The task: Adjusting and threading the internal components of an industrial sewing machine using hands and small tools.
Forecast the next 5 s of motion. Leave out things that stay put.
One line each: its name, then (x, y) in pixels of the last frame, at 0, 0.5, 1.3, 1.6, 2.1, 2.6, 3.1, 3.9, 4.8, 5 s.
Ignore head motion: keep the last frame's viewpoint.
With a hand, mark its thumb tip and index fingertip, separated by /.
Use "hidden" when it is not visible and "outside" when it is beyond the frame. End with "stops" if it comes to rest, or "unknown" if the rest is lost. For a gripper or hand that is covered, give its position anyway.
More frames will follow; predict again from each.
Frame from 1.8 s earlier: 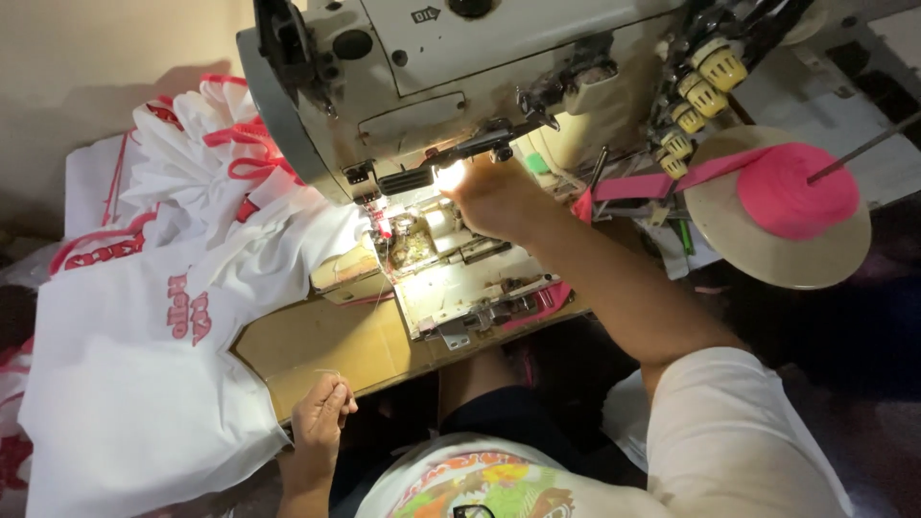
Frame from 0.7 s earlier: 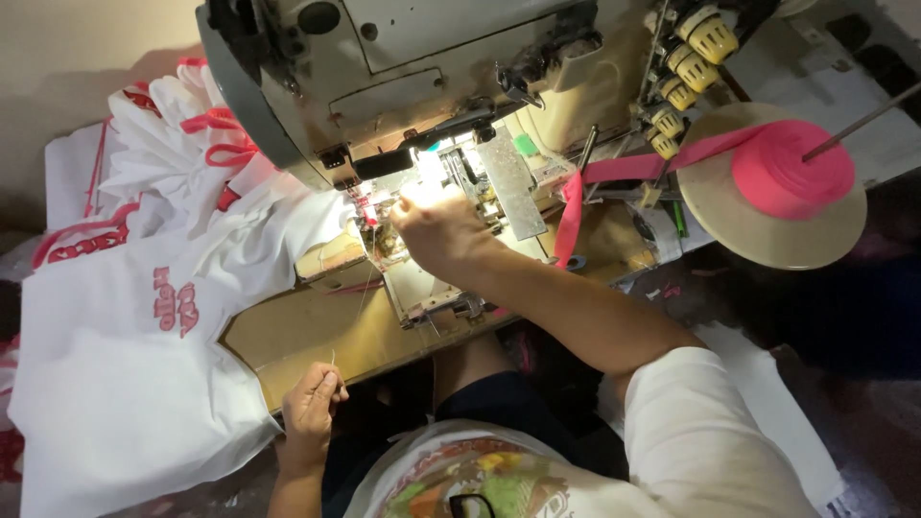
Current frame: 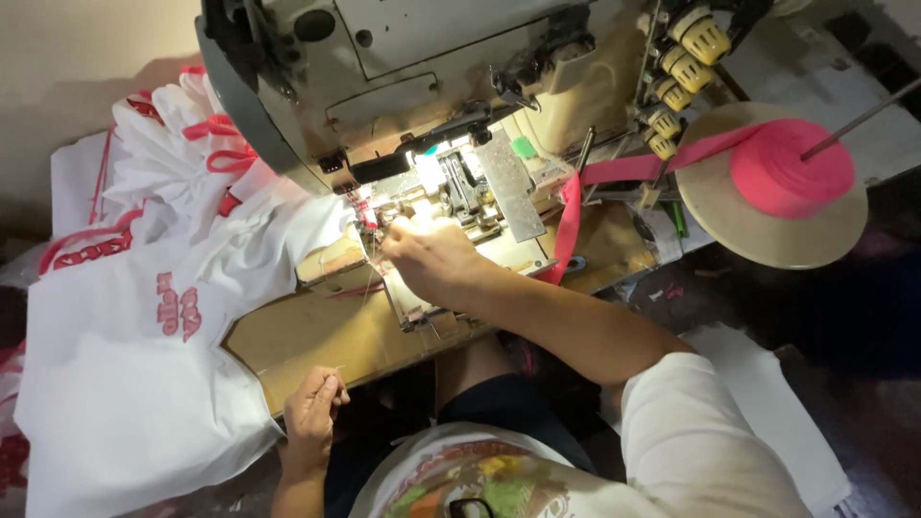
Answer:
metal tweezers: (380, 245) (410, 224) hidden hidden hidden hidden (417, 223) (411, 224) (439, 269) (456, 233)
thin white thread: (341, 366) (338, 362) (337, 354) (337, 358) (334, 353) (333, 355) (334, 361) (331, 371) (290, 337) (290, 337)
left hand: (333, 377)/(345, 394) (332, 380)/(346, 399) (332, 381)/(345, 401) (330, 381)/(344, 399) (330, 380)/(344, 396) (331, 382)/(346, 399) (334, 382)/(347, 401) (335, 382)/(349, 399) (316, 395)/(313, 377) (345, 402)/(334, 382)
right hand: (401, 244)/(393, 250) (450, 229)/(437, 245) (439, 175)/(422, 173) (395, 180)/(416, 202) (400, 173)/(398, 169) (415, 180)/(437, 193) (467, 229)/(430, 228) (451, 258)/(419, 245) (472, 285)/(461, 286) (499, 243)/(485, 256)

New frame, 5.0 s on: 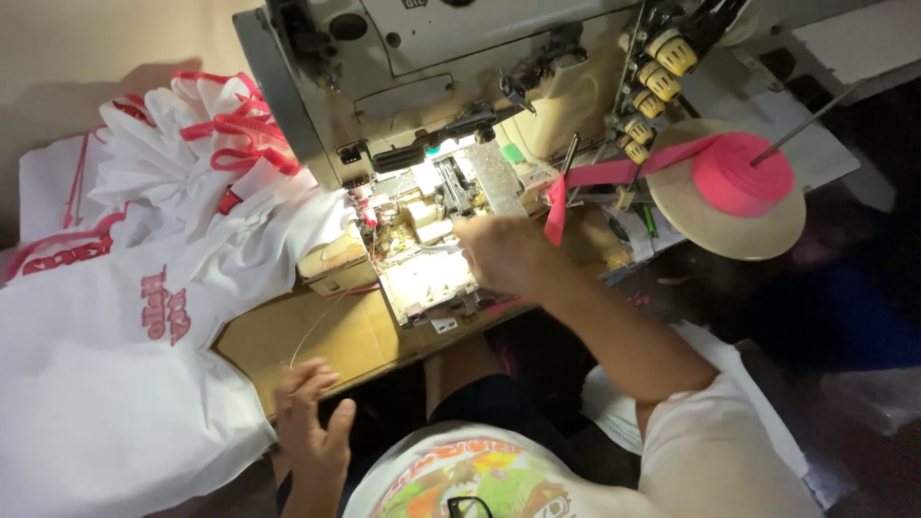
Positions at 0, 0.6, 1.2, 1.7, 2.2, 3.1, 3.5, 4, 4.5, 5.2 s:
metal tweezers: (452, 235) (439, 194) (457, 267) (474, 197) (470, 181) (472, 178) (469, 175) (501, 175) (509, 197) (525, 199)
thin white thread: (312, 329) (312, 329) (312, 329) (312, 329) (312, 329) (317, 316) (324, 317) (334, 319) (347, 315) (342, 320)
left hand: (345, 400)/(334, 380) (322, 439)/(329, 426) (347, 412)/(355, 405) (322, 372)/(321, 357) (321, 359)/(320, 346) (327, 363)/(330, 344) (324, 363)/(328, 346) (303, 362)/(312, 379) (309, 383)/(314, 408) (320, 394)/(331, 410)
right hand: (492, 243)/(479, 256) (473, 222)/(475, 230) (507, 275)/(490, 275) (512, 203)/(507, 218) (516, 184)/(509, 202) (494, 180)/(497, 191) (495, 179)/(493, 182) (517, 188)/(506, 174) (532, 213)/(521, 197) (524, 215)/(528, 208)

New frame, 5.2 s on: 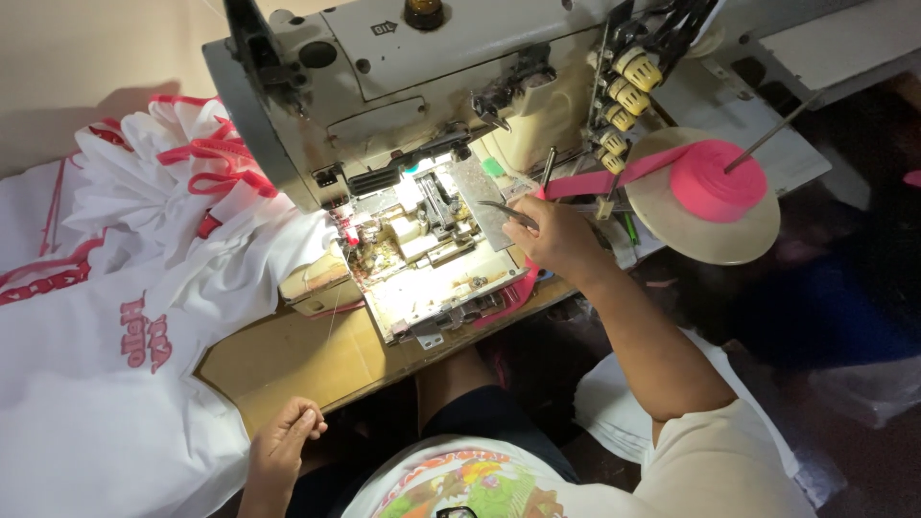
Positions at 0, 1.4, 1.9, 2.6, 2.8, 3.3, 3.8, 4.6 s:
metal tweezers: (507, 211) (464, 207) (462, 256) (477, 273) (475, 276) (569, 255) (575, 260) (575, 260)
thin white thread: (328, 338) (299, 346) (367, 304) (448, 254) (446, 286) (437, 297) (433, 306) (429, 295)
left hand: (309, 414)/(320, 429) outside (420, 270)/(435, 237) (446, 268)/(442, 272) (448, 300)/(439, 305) (432, 308)/(438, 309) (424, 329)/(432, 332) (429, 316)/(424, 335)
right hand: (508, 227)/(512, 219) (468, 188)/(466, 198) (485, 242)/(471, 252) (490, 275)/(483, 280) (497, 271)/(491, 275) (574, 267)/(573, 261) (433, 304)/(432, 299) (424, 291)/(426, 307)

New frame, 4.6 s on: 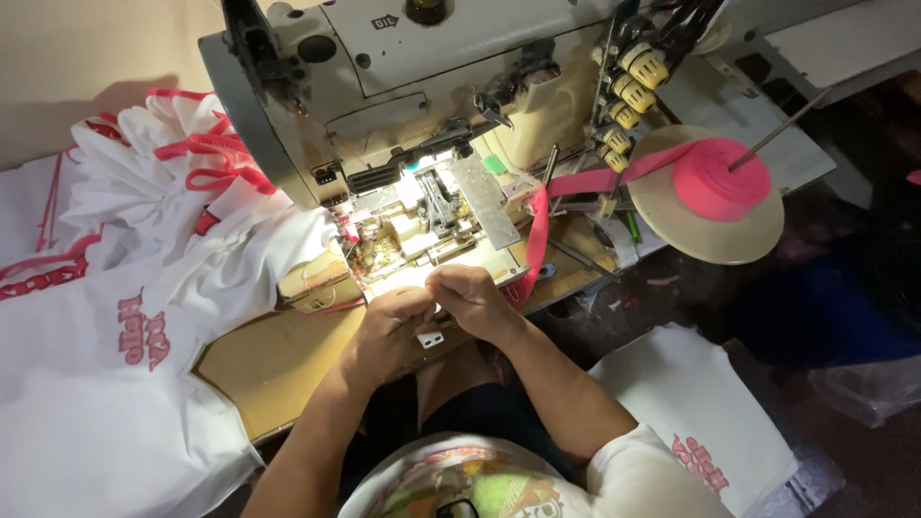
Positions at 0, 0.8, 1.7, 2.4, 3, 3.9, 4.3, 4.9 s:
thin white thread: (430, 291) (478, 293) (443, 247) (465, 249) (459, 256) (456, 255) stops
left hand: (431, 312)/(426, 331) (482, 316)/(492, 267) (454, 269)/(447, 271) (473, 301)/(468, 286) (461, 272)/(459, 249) (458, 274)/(452, 255) (447, 251)/(448, 267) (445, 256)/(439, 266)
right hand: (427, 287)/(428, 303) (520, 309)/(498, 316) (453, 298)/(445, 231) (470, 253)/(467, 259) (468, 260)/(461, 265) (465, 260)/(458, 260) (460, 265)/(454, 262) (467, 263)/(460, 252)

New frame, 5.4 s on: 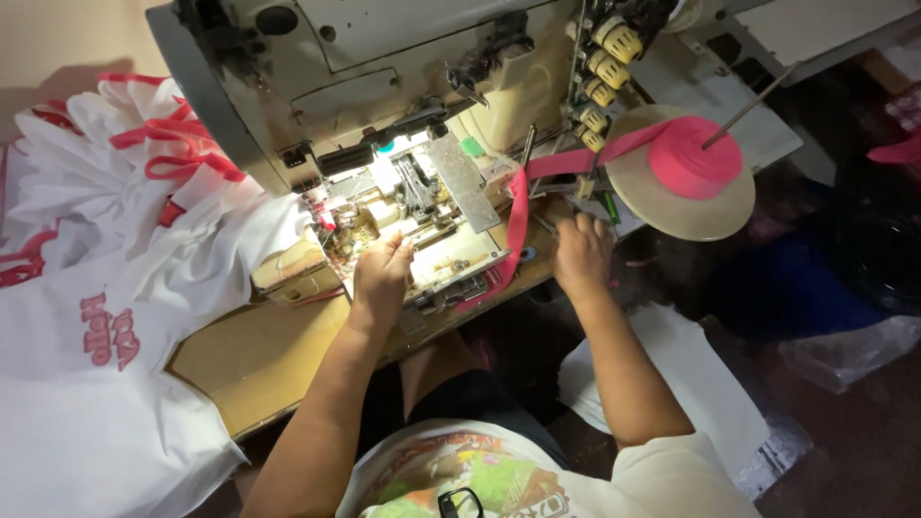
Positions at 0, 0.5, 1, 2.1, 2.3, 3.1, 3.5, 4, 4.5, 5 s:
metal tweezers: (551, 229) (471, 312) (436, 295) (437, 235) (438, 231) stops
thin white thread: (404, 240) (400, 264) (410, 274) (422, 223) (425, 224) (423, 222) (421, 214) stops
left hand: (409, 243)/(413, 266) (398, 262)/(410, 285) (402, 266)/(414, 287) (414, 248)/(417, 226) (418, 251)/(423, 232) (415, 253)/(416, 227) (417, 251)/(413, 211) (415, 245)/(412, 201) stops
right hand: (557, 238)/(565, 234) (478, 325)/(462, 306) (449, 313)/(438, 310) (436, 241)/(430, 238) (437, 238)/(429, 237) (442, 236)/(431, 234) (441, 235)/(432, 231) (439, 231)/(434, 227) (432, 231)/(426, 231) (441, 248)/(437, 243)

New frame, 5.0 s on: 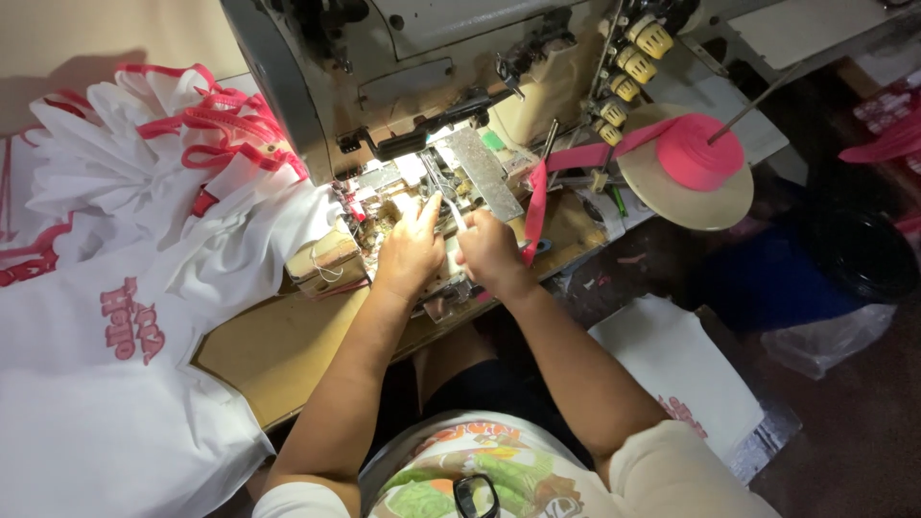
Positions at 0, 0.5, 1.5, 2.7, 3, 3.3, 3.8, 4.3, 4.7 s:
metal tweezers: (456, 216) (448, 177) (468, 201) (452, 262) (494, 213) (466, 190) (462, 177) stops
thin white thread: (440, 199) (441, 214) (409, 234) (435, 254) (422, 226) (415, 225) stops
left hand: (433, 235)/(439, 193) (437, 247)/(445, 227) (399, 263)/(409, 239) (438, 241)/(444, 248) (416, 232)/(418, 241) (406, 240)/(405, 247) (407, 245)/(406, 249) stops
right hand: (463, 237)/(458, 233) (465, 178)/(472, 187) (490, 210)/(483, 214) (479, 262)/(465, 261) (511, 231)/(503, 229) (485, 196)/(488, 202) (482, 183)/(489, 198) (475, 175)/(485, 197) (467, 171)/(480, 193)

